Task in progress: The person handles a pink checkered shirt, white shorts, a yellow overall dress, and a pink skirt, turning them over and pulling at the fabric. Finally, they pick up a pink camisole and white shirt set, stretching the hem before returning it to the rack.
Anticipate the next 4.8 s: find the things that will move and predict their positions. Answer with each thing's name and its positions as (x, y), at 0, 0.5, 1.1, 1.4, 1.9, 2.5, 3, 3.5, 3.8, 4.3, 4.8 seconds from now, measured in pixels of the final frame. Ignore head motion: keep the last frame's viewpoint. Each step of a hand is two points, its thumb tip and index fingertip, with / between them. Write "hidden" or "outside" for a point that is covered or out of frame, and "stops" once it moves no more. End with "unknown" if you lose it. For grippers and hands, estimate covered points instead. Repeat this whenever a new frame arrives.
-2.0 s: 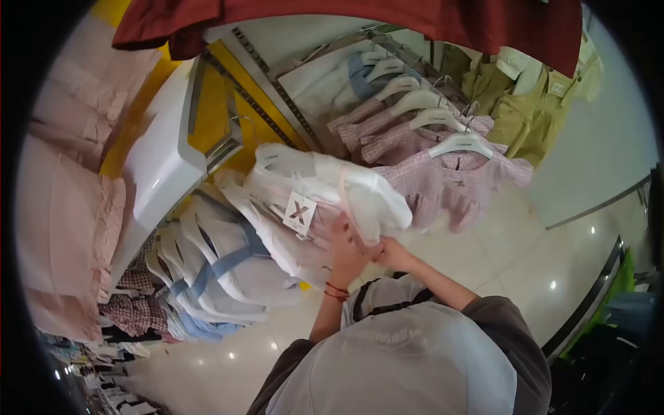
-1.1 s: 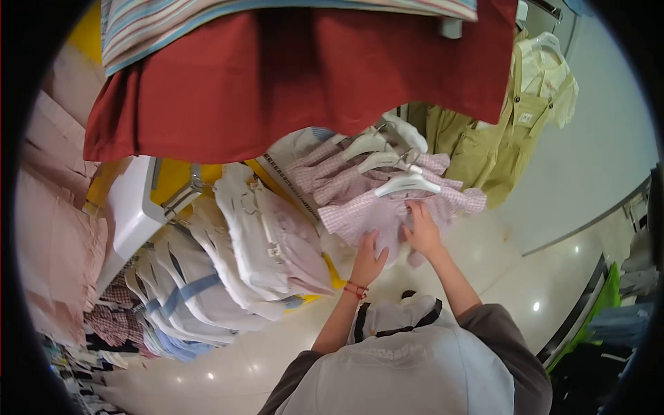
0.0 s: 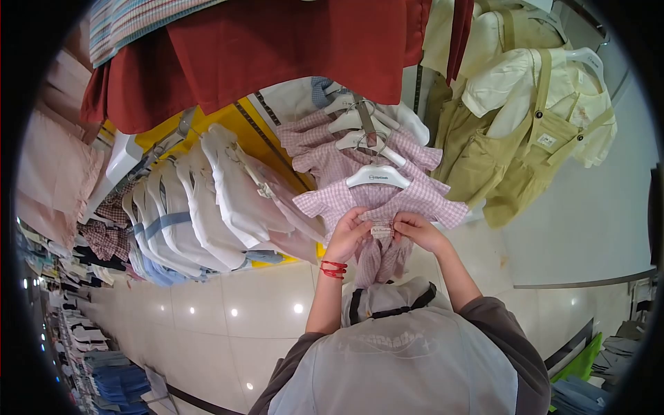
pink checkered shirt on white hanger: (379, 211) (379, 212) (376, 211) (376, 211) (375, 209) (376, 212) (376, 210) (373, 216) (367, 217) (367, 218) (356, 210)
left hand: (369, 221)/(371, 210) (369, 228)/(370, 217) (379, 237)/(375, 227) (360, 224)/(369, 226) (389, 248)/(391, 233) (319, 217)/(311, 221) (337, 236)/(334, 227) (315, 234)/(310, 228) (327, 241)/(318, 235) (320, 249)/(312, 246) (328, 240)/(325, 236)
right hand: (394, 225)/(394, 232) (395, 229)/(395, 236) (388, 229)/(389, 230) (378, 246)/(387, 237) (393, 235)/(387, 226) (390, 232)/(395, 232) (430, 210)/(439, 201) (434, 214)/(433, 211) (417, 249)/(423, 243) (422, 224)/(424, 218) (381, 252)/(378, 247)

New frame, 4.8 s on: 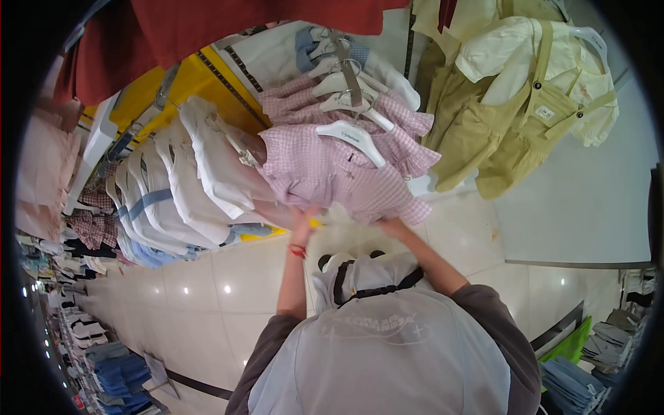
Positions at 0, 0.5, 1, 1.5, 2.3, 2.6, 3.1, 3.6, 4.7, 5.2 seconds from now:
pink checkered shirt on white hanger: (342, 176) (331, 179) (329, 181) (359, 181) (371, 197) (366, 201) (358, 202) (352, 184) (356, 193) (352, 189)
white shorts on clip hanger: hidden (388, 197) (382, 218) (389, 258) (403, 290) (395, 281) (367, 281) (356, 268) (353, 285) (348, 278)
left hand: (314, 209)/(311, 205) (300, 229)/(301, 217) (312, 227)/(308, 219) (366, 262)/(364, 260) (365, 240)/(372, 239) (353, 280)/(355, 271) (313, 287)/(312, 288) (334, 293)/(330, 278) (336, 296)/(332, 300) (325, 285)/(340, 280)
right hand: (370, 221)/(366, 215) (397, 196)/(407, 180) (388, 235)/(388, 233) (396, 253)/(386, 255) (419, 285)/(407, 282) (426, 256)/(411, 254) (398, 277)/(401, 274) (363, 288)/(363, 293) (377, 284)/(369, 277) (343, 305)/(340, 295)

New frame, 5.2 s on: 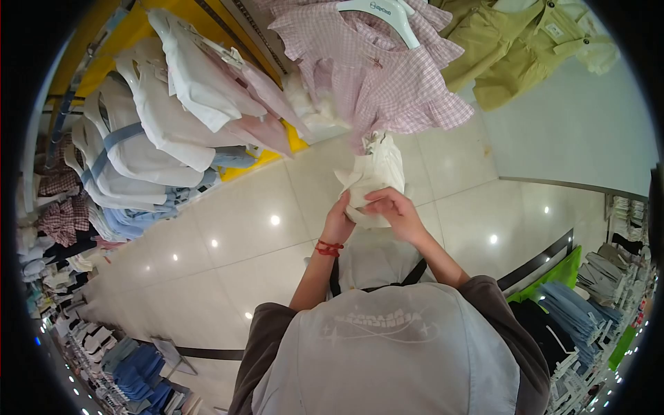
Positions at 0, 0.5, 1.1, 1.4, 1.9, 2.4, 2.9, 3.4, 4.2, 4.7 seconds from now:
pink checkered shirt on white hanger: (371, 73) (375, 73) (371, 74) (371, 76) (371, 69) (360, 62) (363, 74) (355, 82) (370, 66) (366, 58)
white shorts on clip hanger: (376, 178) (371, 182) (368, 185) (369, 186) (366, 179) (352, 165) (377, 195) (339, 170) (380, 157) (383, 154)
left hand: (346, 192)/(362, 185) (377, 202)/(382, 203) (363, 203)/(359, 208) (381, 211)/(373, 213) (354, 199)/(348, 193) (317, 175)/(333, 169) (363, 219)/(366, 203) (288, 174)/(276, 165) (371, 192)/(367, 188) (385, 194)/(378, 192)
right hand: (376, 211)/(370, 199) (378, 192)/(384, 186) (397, 195)/(394, 192) (377, 208)/(371, 198) (362, 204)/(359, 202) (358, 230)/(347, 217) (383, 133)/(379, 113) (379, 178)/(376, 181) (395, 193)/(393, 191) (399, 196)/(396, 188)

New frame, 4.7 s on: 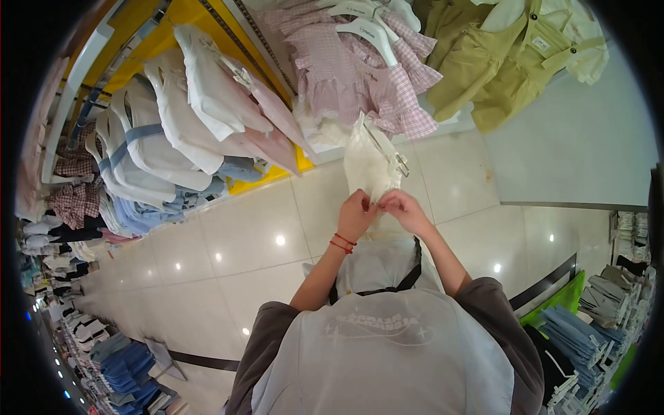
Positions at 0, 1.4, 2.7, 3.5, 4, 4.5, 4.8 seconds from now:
white shorts on clip hanger: (371, 168) (367, 174) (381, 160) (350, 178) (356, 187) (375, 163) (374, 173)
left hand: (372, 206)/(365, 203) (359, 206)/(352, 203) (348, 203)/(344, 205) (358, 253)/(358, 251) (359, 263)/(360, 261) (349, 242)/(348, 240) (374, 221)/(367, 217)
right hand: (385, 208)/(383, 200) (370, 214)/(367, 207) (422, 177)/(423, 177) (371, 194)/(374, 199) (375, 188)/(381, 187) (386, 222)/(389, 210) (373, 230)/(365, 216)

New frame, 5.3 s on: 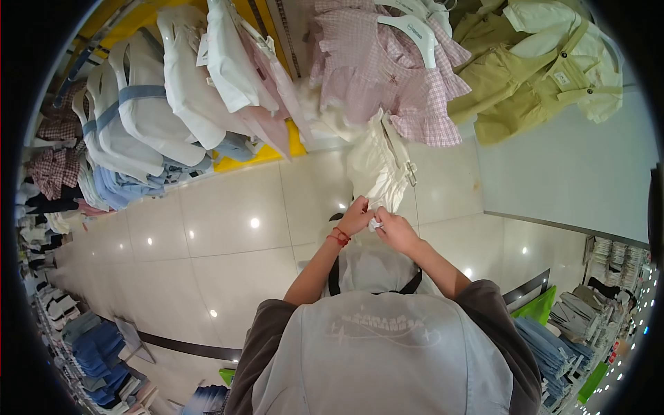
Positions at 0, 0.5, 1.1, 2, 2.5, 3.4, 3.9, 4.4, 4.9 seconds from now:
pink checkered shirt on white hanger: (386, 75) (385, 79) (387, 87) (388, 65) (390, 71) (396, 76) (395, 76) (403, 77) (393, 71)
white shorts on clip hanger: (382, 168) (377, 168) (378, 201) (380, 161) (389, 180) (391, 181) (394, 182) (394, 185) (389, 176)
left hand: (374, 211)/(369, 208) (392, 216)/(387, 209) (350, 223)/(359, 227) (342, 229)/(346, 211) (342, 211)/(349, 211) (369, 236)/(361, 200) (340, 211)/(352, 200) (338, 207)/(344, 194) (309, 200)/(316, 190)
right hand: (379, 228)/(380, 218) (389, 222)/(388, 213) (396, 214)/(395, 199) (358, 229)/(360, 211) (379, 221)/(372, 214) (381, 227)/(377, 235) (419, 216)/(416, 226) (423, 216)/(422, 225) (398, 259)/(404, 261)

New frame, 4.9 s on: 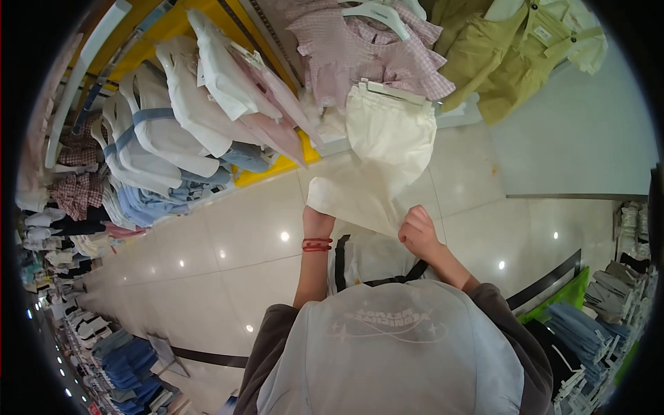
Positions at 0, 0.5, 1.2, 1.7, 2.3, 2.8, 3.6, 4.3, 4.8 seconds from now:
pink checkered shirt on white hanger: (365, 57) (363, 57) (348, 66) (343, 77) (355, 71) (351, 73) (353, 69) (351, 75) (351, 68)
white shorts on clip hanger: (382, 156) (377, 160) (354, 142) (351, 176) (335, 170) (328, 160) (345, 137) (325, 144) (333, 146)
left hand: (312, 191)/(318, 181) (305, 214)/(303, 205) (366, 180)/(348, 160) (328, 172)/(338, 171) (306, 169)/(314, 169) (301, 156)/(283, 153) (345, 156)/(345, 141) (326, 141)/(339, 138) (338, 149)/(311, 135)
right hand: (401, 236)/(406, 237) (406, 216)/(412, 198) (343, 170)/(346, 164) (364, 155)/(365, 139) (368, 114)/(370, 106) (365, 160)/(367, 153) (370, 156)/(379, 151) (361, 167)/(368, 158) (368, 169)/(370, 161)

